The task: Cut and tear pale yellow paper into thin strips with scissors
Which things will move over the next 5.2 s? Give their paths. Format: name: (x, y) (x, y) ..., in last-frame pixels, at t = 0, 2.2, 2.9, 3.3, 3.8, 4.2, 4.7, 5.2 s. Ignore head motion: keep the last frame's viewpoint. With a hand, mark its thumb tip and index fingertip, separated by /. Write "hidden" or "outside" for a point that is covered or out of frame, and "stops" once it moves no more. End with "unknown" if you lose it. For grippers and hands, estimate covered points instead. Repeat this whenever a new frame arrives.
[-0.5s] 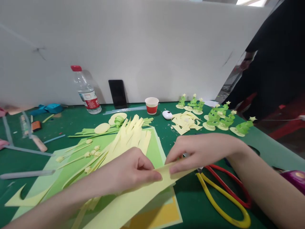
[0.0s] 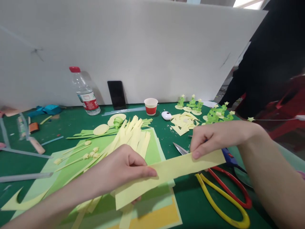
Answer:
wide pale yellow paper strip: (169, 169) (151, 174) (163, 168) (161, 157) (182, 149) (167, 161) (171, 149) (171, 145)
left hand: (158, 173)/(128, 177) (161, 146)/(174, 148) (159, 159)/(164, 166) (153, 153)/(156, 159) (142, 132)/(143, 136) (162, 156)/(166, 161) (147, 141)/(148, 146) (156, 147)/(155, 156)
right hand: (190, 160)/(212, 159) (160, 166)/(183, 176) (169, 163)/(186, 163) (170, 158)/(188, 159) (189, 152)/(213, 154) (170, 160)/(193, 166) (179, 152)/(201, 158) (164, 140)/(168, 148)

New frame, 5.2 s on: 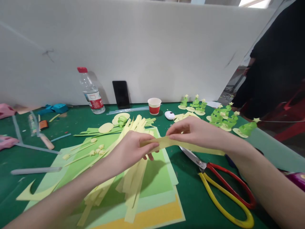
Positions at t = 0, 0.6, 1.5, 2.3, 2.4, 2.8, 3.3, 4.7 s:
wide pale yellow paper strip: (175, 142) (167, 158) (173, 150) (163, 166) (159, 163) (146, 156) (154, 165) (151, 170)
left hand: (161, 145)/(159, 154) (165, 151)/(161, 168) (144, 151)/(141, 156) (158, 155)/(152, 168) (158, 153)/(151, 166) (148, 144)/(141, 159) (160, 154)/(153, 167) (159, 157)/(146, 174)
right hand: (168, 138)/(172, 146) (166, 148)/(166, 153) (187, 143)/(196, 147) (171, 154)/(173, 161) (174, 152)/(176, 159) (191, 143)/(194, 147) (162, 153)/(161, 160) (158, 158)/(160, 164)

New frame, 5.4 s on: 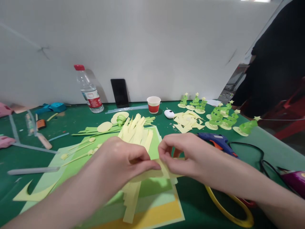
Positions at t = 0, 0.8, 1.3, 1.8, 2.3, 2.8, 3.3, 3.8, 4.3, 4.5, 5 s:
wide pale yellow paper strip: (152, 173) (138, 147) (151, 175) (146, 150) (157, 153) (163, 145) (193, 124) (169, 122) (159, 142) (162, 135) (153, 139)
left hand: (157, 159)/(139, 176) (141, 142)/(125, 155) (158, 158)/(147, 175) (137, 144)/(122, 158) (153, 146)/(153, 151) (145, 140)/(147, 146) (131, 119)/(129, 123) (164, 152)/(164, 133) (168, 157)/(170, 139) (153, 145)/(165, 142) (150, 142)/(148, 146)
right hand: (165, 161)/(171, 168) (187, 119)/(191, 127) (157, 161)/(160, 166) (186, 134)/(193, 140) (163, 146)/(161, 153) (170, 139)/(175, 151) (203, 118)/(201, 127) (198, 100)/(179, 107) (157, 140)/(153, 127) (165, 138)/(153, 126) (171, 112)/(172, 117)

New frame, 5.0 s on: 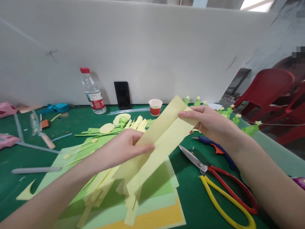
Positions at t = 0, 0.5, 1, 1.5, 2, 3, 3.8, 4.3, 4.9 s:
wide pale yellow paper strip: (156, 141) (141, 135) (145, 142) (145, 151) (152, 138) (178, 143) (164, 154) (179, 145) (166, 150)
left hand: (153, 144)/(150, 148) (160, 140)/(158, 116) (157, 143)/(156, 136) (162, 146)/(162, 149) (148, 136)/(146, 145) (147, 136)/(143, 144) (153, 149)/(157, 156) (147, 130)/(147, 132) (154, 144)/(157, 150)
right hand: (174, 115)/(175, 121) (162, 130)/(154, 135) (163, 137)/(162, 128) (162, 143)/(159, 152) (192, 113)/(193, 115) (186, 137)/(186, 147) (169, 150)/(169, 160) (184, 140)/(188, 153) (173, 146)/(176, 159)

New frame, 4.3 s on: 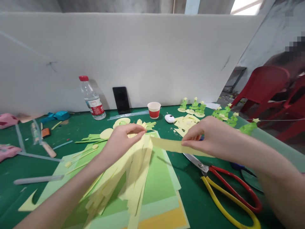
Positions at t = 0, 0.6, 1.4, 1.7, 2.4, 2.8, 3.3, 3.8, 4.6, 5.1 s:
wide pale yellow paper strip: (179, 147) (166, 152) (165, 153) (168, 160) (178, 166) (173, 175) (160, 162) (150, 153) (153, 171) (146, 149)
left hand: (146, 134)/(147, 136) (154, 147)/(157, 153) (161, 151)/(155, 164) (163, 155)/(143, 166) (157, 170)/(144, 175) (165, 168)/(147, 182) (147, 158)/(139, 171) (148, 152)/(142, 163) (161, 161)/(145, 177) (143, 148)/(134, 160)
right hand: (183, 142)/(188, 154) (173, 148)/(176, 161) (163, 146)/(161, 150) (167, 152)/(168, 157) (179, 154)/(185, 158) (171, 165)/(171, 169) (184, 154)/(192, 159) (175, 134)/(174, 135) (164, 161)/(166, 166) (185, 144)/(193, 148)

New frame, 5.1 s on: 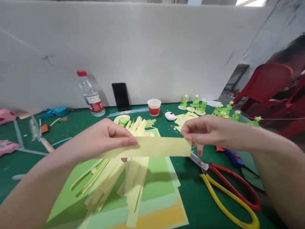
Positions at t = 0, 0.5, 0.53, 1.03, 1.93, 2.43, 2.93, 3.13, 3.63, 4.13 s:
wide pale yellow paper strip: (145, 147) (149, 142) (150, 143) (166, 142) (161, 143) (164, 148) (168, 151) (167, 149) (162, 143) (156, 139)
scissors with red and yellow handles: (210, 174) (210, 174) (210, 174) (210, 174) (210, 174) (210, 174) (211, 173) (211, 175) (211, 183) (206, 204)
left hand: (142, 145)/(133, 158) (143, 141)/(145, 142) (145, 141)/(147, 141) (141, 141)/(141, 145) (168, 158)/(171, 177) (170, 167)/(167, 175) (172, 170)/(168, 175) (171, 166)/(167, 170) (167, 157)/(158, 162) (162, 147)/(155, 152)
right hand: (186, 142)/(193, 146) (166, 137)/(168, 143) (166, 138)/(168, 145) (184, 137)/(185, 146) (165, 157)/(171, 163) (199, 175)/(194, 163) (225, 189)/(210, 167) (227, 193)/(209, 164) (210, 207)/(198, 181) outside

